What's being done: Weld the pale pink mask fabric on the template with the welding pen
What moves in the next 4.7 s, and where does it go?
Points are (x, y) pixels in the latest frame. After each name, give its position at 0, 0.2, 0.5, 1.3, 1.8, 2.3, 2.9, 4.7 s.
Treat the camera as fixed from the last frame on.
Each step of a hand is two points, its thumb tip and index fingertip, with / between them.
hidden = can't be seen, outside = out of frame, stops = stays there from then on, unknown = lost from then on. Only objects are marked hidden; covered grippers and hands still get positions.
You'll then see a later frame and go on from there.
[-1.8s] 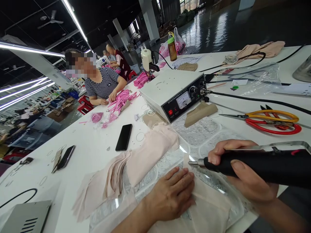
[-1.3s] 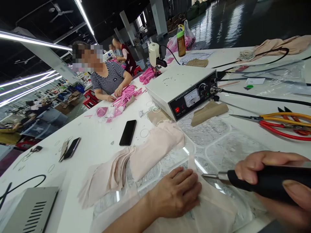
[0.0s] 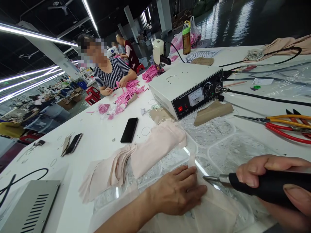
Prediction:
left hand: (202, 203)/(205, 189) (202, 202)/(206, 190) (202, 202)/(206, 190) (214, 220)/(212, 191) (220, 228)/(216, 190) (220, 230)/(217, 192) (219, 232)/(217, 192) outside/(215, 190)

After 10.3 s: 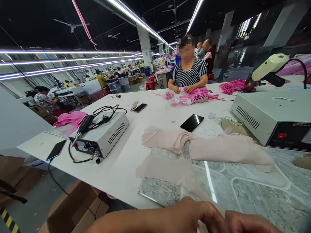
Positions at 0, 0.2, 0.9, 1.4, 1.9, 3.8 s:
pale pink mask fabric piece: (192, 191) (197, 196) (180, 168) (179, 170) (176, 168) (217, 147)
left hand: outside (203, 232)/(199, 222) (161, 162)/(161, 168) (160, 170)/(162, 176) (159, 174)/(162, 174) (194, 158)/(198, 152)

